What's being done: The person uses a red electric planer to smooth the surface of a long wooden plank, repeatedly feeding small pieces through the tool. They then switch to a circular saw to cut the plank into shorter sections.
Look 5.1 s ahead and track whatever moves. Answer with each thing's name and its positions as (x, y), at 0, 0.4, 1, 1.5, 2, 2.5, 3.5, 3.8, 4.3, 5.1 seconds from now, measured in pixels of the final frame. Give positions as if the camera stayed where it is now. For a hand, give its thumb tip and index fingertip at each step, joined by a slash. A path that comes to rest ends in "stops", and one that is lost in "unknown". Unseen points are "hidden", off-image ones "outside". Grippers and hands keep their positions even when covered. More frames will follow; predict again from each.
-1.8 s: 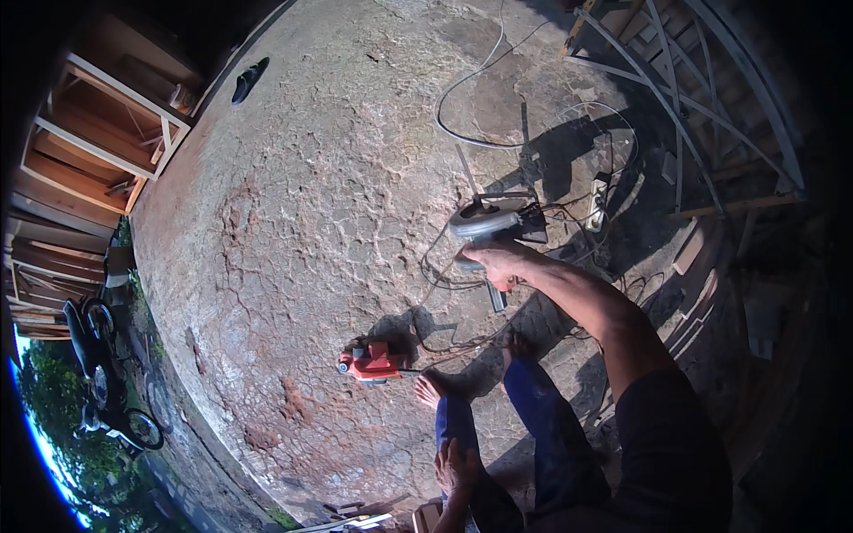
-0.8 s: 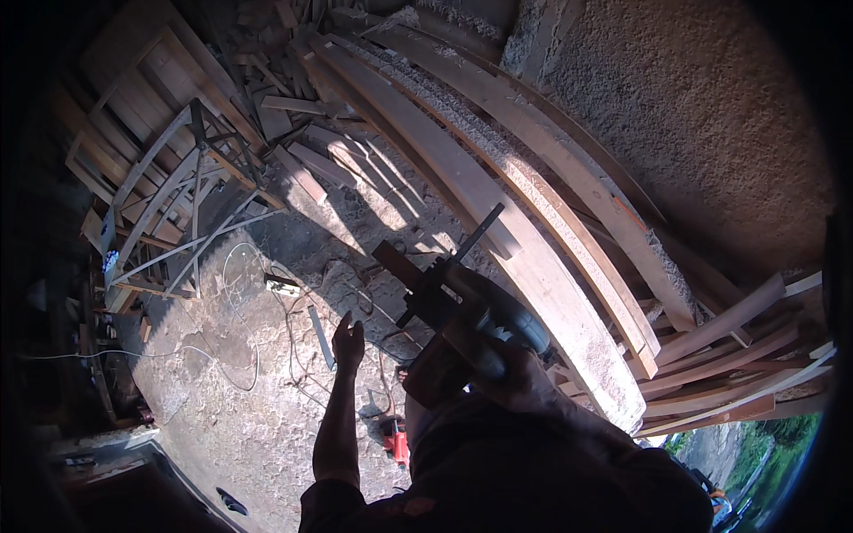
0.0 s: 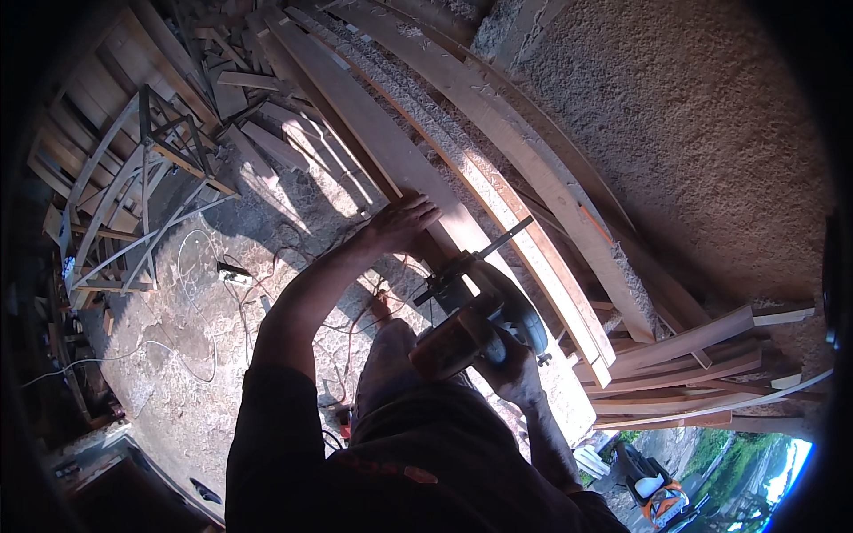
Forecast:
circular saw with guide fence: (473, 320) (475, 319) (475, 316) (464, 302) (455, 286) (441, 267) (414, 232) (407, 216) (396, 203) (370, 169)
left hand: (418, 246)/(439, 212) (409, 236)/(435, 215) (411, 244)/(436, 214) (406, 247)/(435, 213) (400, 236)/(427, 200) (392, 219)/(417, 186) (371, 200)/(395, 166) (367, 186)/(392, 156) (358, 174)/(383, 144) (341, 152)/(366, 123)
right hand: (477, 359)/(485, 326) (469, 359)/(478, 332) (473, 359)/(481, 337) (462, 347)/(470, 321) (453, 332)/(461, 301) (440, 311)/(445, 289) (414, 276)/(417, 246) (406, 257)/(410, 225) (396, 244)/(401, 213) (370, 205)/(375, 173)

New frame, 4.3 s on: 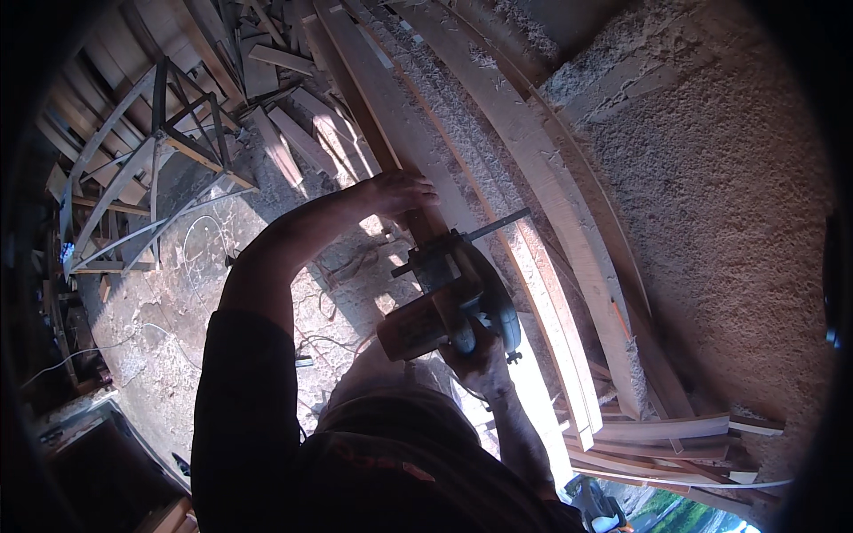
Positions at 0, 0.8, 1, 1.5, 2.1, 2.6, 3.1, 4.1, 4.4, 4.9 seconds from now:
circular saw with guide fence: (450, 301) (429, 258) (422, 239) (401, 192) (373, 138) (358, 104) (339, 65) (319, 27) (318, 17) (315, 13)
left hand: (402, 228)/(436, 201) (386, 196)/(419, 168) (381, 184)/(414, 157) (369, 157)/(400, 130) (351, 113)/(379, 96) (341, 92)/(368, 74) (327, 69)/(354, 50) (313, 38)/(334, 18) (276, 38)/(284, 50) (270, 33)/(285, 38)
right hand: (444, 347)/(454, 313) (425, 304)/(433, 264) (416, 286)/(425, 247) (394, 232)/(404, 201) (362, 172)/(376, 140) (347, 134)/(361, 109) (325, 89)/(340, 69) (305, 42)/(317, 31) (300, 32)/(313, 22) (296, 21)/(310, 14)

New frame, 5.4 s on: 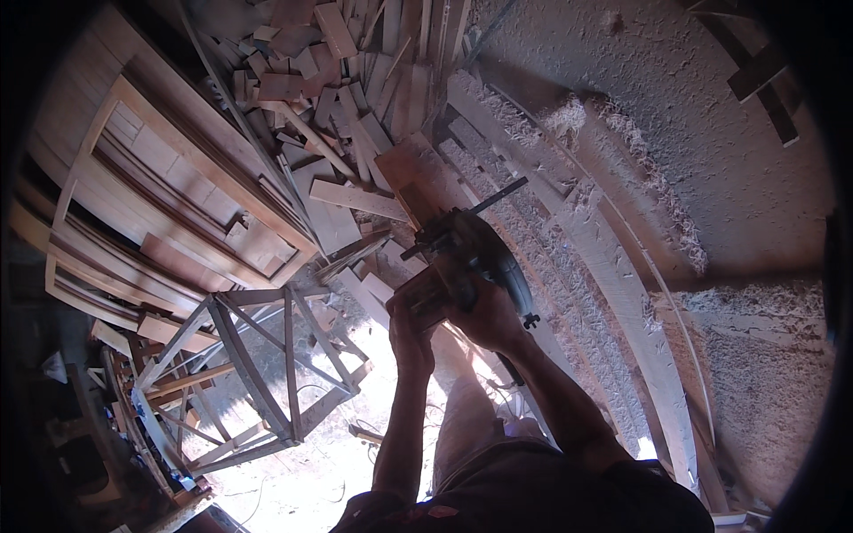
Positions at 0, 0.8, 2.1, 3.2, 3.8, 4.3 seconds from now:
circular saw with guide fence: (460, 264) (450, 242) (496, 222) outside outside outside
left hand: (394, 303)/(410, 287) (380, 279)/(398, 265) (404, 308)/(410, 260) (622, 417)/(621, 384) (606, 474)/(641, 452) (599, 475)/(636, 451)
right hand: (449, 309)/(458, 274) (431, 284)/(441, 256) (488, 307)/(506, 253) outside outside outside

